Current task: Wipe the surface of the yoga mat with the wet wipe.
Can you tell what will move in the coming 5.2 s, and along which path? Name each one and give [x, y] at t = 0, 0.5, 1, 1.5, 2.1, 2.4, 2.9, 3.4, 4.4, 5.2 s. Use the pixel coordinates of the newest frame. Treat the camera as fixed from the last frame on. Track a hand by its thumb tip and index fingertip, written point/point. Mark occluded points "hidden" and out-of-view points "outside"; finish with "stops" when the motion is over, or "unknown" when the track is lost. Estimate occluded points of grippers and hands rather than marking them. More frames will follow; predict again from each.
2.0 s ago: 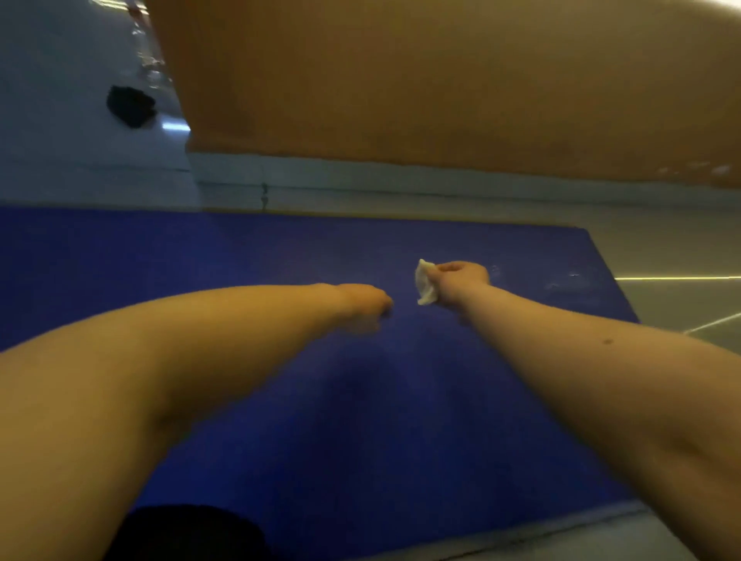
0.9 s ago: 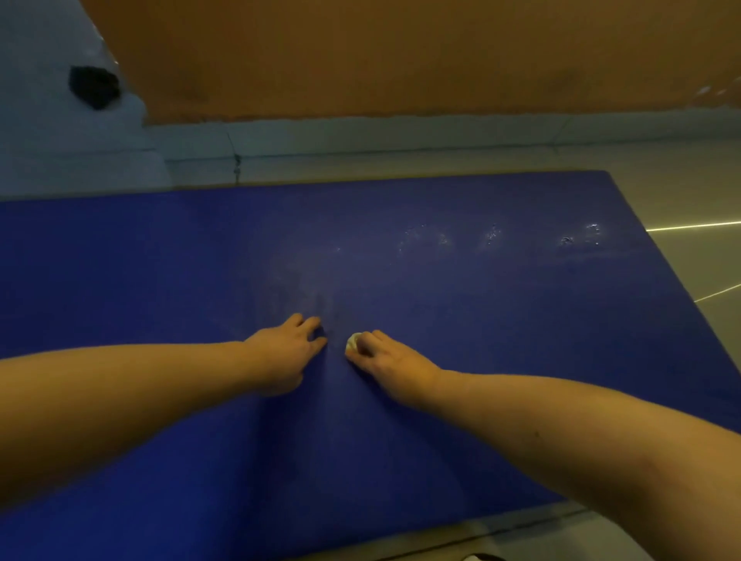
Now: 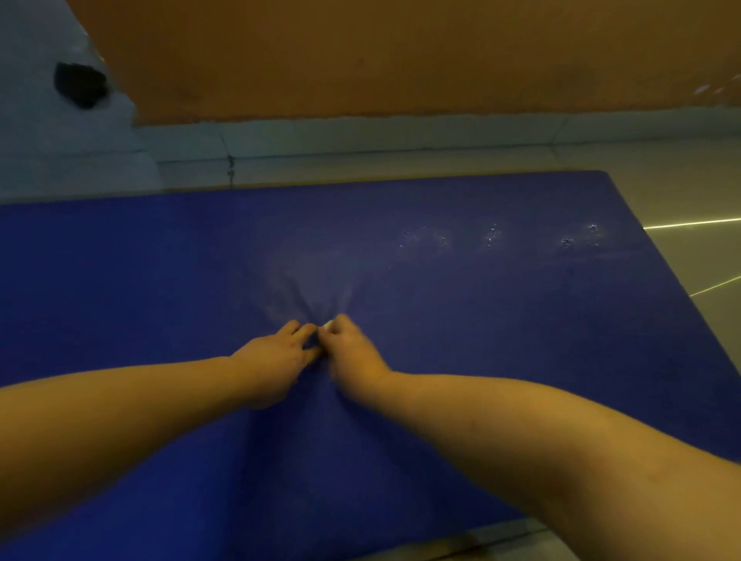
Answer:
white wet wipe: [328, 326] [407, 269] [353, 250] [270, 332] [348, 291] [333, 278] [432, 223] [412, 198] [344, 189] [351, 227]
left hand: [297, 370]/[323, 341] [288, 342]/[265, 285] [279, 346]/[261, 281] [259, 339]/[260, 281] [250, 324]/[254, 286] [271, 310]/[272, 278] [321, 291]/[294, 239] [323, 293]/[296, 233] stops
right hand: [324, 345]/[328, 340] [398, 286]/[394, 278] [352, 265]/[355, 269] [279, 355]/[270, 353] [335, 331]/[342, 290] [310, 322]/[326, 278] [399, 244]/[433, 224] [388, 223]/[414, 200] [321, 218]/[345, 192] [335, 265]/[355, 231]

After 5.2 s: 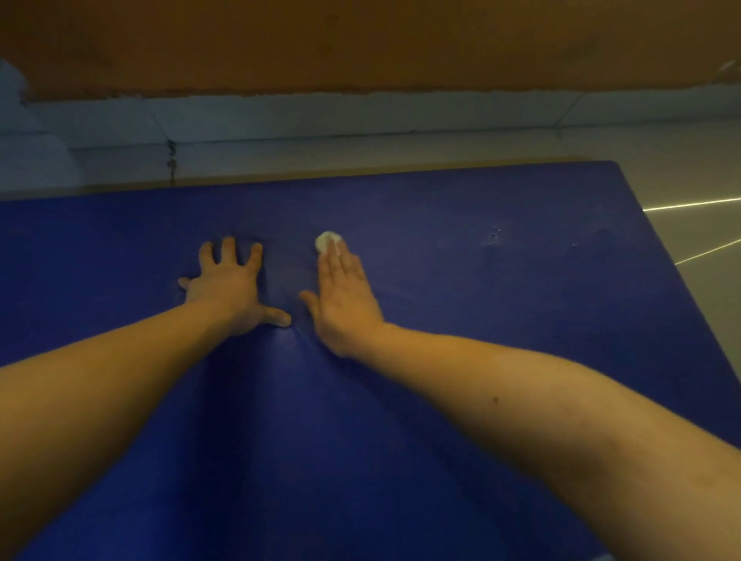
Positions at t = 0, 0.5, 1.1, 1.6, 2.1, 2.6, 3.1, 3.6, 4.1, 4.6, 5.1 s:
white wet wipe: [328, 242] [433, 226] [475, 245] [314, 316] [366, 279] [382, 264] [308, 361] [448, 315] [444, 337] [350, 439] [448, 382]
left hand: [294, 321]/[257, 241] [294, 320]/[258, 241] [281, 328]/[264, 297] [264, 352]/[259, 309] [228, 378]/[232, 342] [211, 375]/[210, 372] [259, 390]/[262, 381] [293, 435]/[300, 405] [318, 455]/[326, 420] [328, 470]/[343, 436] [329, 483]/[343, 444]
right hand: [308, 290]/[332, 244] [396, 251]/[433, 229] [440, 271]/[477, 245] [316, 372]/[318, 316] [336, 322]/[369, 280] [357, 303]/[384, 259] [301, 427]/[309, 363] [411, 357]/[444, 313] [423, 386]/[446, 332] [338, 521]/[346, 442] [411, 437]/[446, 382]

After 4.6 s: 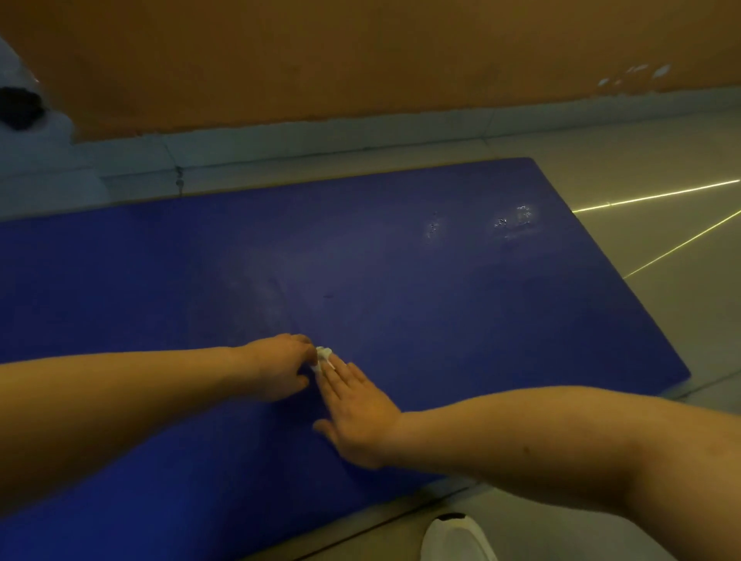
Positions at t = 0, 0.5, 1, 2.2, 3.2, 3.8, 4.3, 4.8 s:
white wet wipe: [323, 356] [399, 315] [417, 313] [370, 384] [395, 354] [351, 372] [463, 325] [366, 363]
left hand: [307, 377]/[319, 359] [309, 388]/[320, 367] [297, 392]/[309, 371] [325, 392]/[335, 373] [319, 392]/[329, 375] [321, 394]/[332, 377] [323, 397]/[334, 379] [310, 404]/[321, 387]
right hand: [317, 415]/[321, 361] [374, 360]/[398, 316] [400, 354]/[419, 314] [385, 372]/[379, 366] [400, 362]/[394, 369] [351, 445]/[346, 393] [434, 367]/[456, 335] [373, 394]/[360, 372]

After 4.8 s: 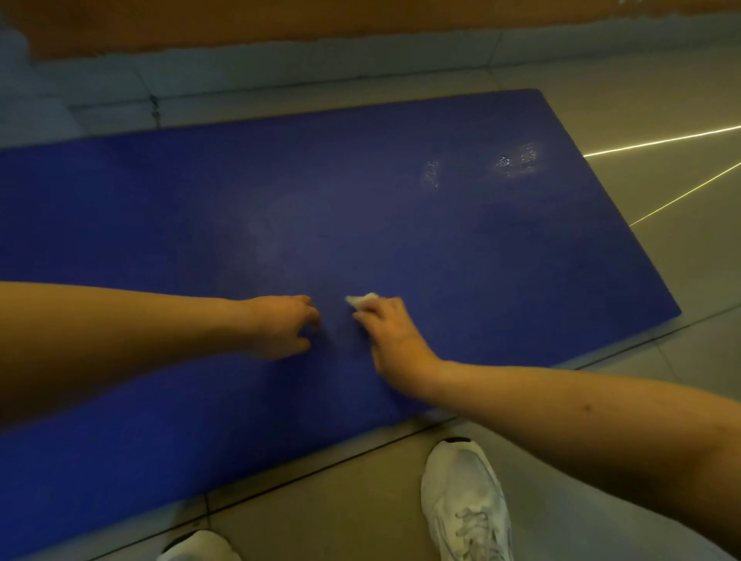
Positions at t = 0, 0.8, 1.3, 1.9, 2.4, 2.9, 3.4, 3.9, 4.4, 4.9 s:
white wet wipe: [362, 301] [380, 323] [361, 370] [478, 341] [456, 335] [413, 368] [490, 287] [433, 281] [365, 313] [427, 234]
left hand: [307, 340]/[318, 324] [306, 338]/[313, 328] [346, 344]/[358, 333] [361, 329]/[388, 336] [361, 335]/[391, 335] [363, 333]/[389, 324] [345, 326]/[371, 314] [343, 319]/[369, 306] [349, 307]/[354, 264] [353, 297]/[353, 259]
right hand: [370, 331]/[357, 310] [397, 336]/[387, 335] [364, 376]/[363, 373] [479, 341]/[479, 351] [471, 351]/[459, 350] [428, 381]/[420, 384] [492, 288]/[489, 300] [450, 291]/[434, 287] [378, 330]/[373, 330] [434, 241]/[429, 243]

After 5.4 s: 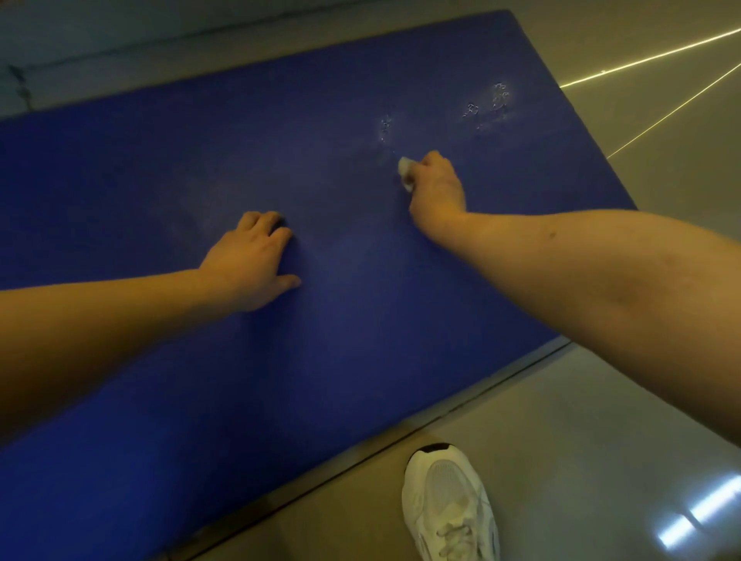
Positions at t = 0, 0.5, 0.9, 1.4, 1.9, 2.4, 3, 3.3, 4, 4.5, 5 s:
white wet wipe: [406, 172] [302, 233] [384, 128] [369, 120] [271, 146] [298, 91] [360, 34] [239, 74] [308, 120] [323, 141] [438, 159]
left hand: [302, 278]/[289, 228] [295, 255]/[278, 203] [299, 257]/[280, 202] [296, 214]/[262, 167] [295, 222]/[259, 156] [296, 221]/[259, 156] [297, 219]/[259, 153] [297, 219]/[259, 153] [296, 220]/[259, 153] [293, 221]/[257, 153] [267, 277]/[274, 226]
right hand: [413, 185]/[409, 176] [319, 245]/[320, 247] [377, 139]/[388, 152] [373, 124]/[372, 135] [275, 165]/[271, 176] [301, 98]/[302, 112] [354, 41]/[361, 43] [256, 94]/[247, 78] [313, 133]/[313, 137] [330, 156]/[330, 159] [438, 159]/[445, 173]

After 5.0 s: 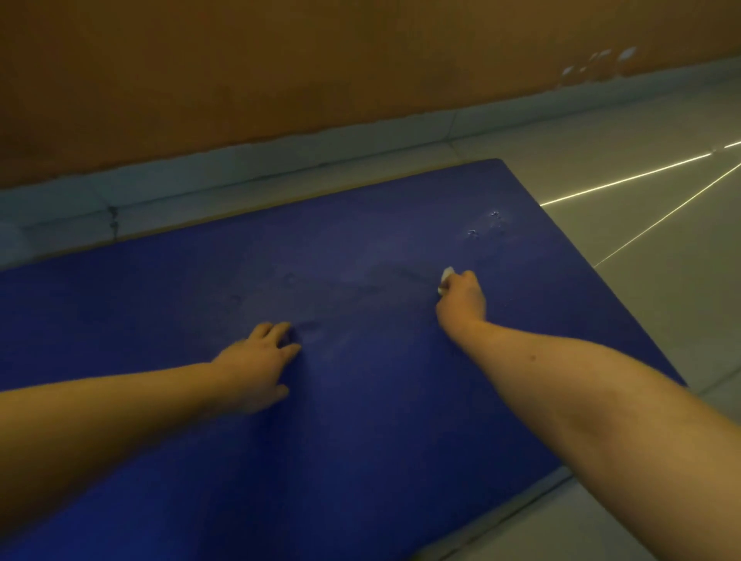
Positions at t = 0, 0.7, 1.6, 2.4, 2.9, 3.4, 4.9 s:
white wet wipe: [446, 279] [429, 344] [282, 328] [214, 334] [321, 409] [375, 374] [296, 422]
left hand: [291, 387]/[300, 337] [297, 431]/[309, 390] [214, 409]/[216, 379] [204, 438]/[216, 374] [306, 408]/[308, 376] [396, 402]/[388, 380] [288, 391]/[282, 405]
right hand: [445, 279]/[452, 290] [429, 347]/[434, 357] [283, 338]/[290, 347] [223, 341]/[228, 341] [334, 415]/[331, 424] [377, 373]/[378, 383] [319, 449]/[316, 436]

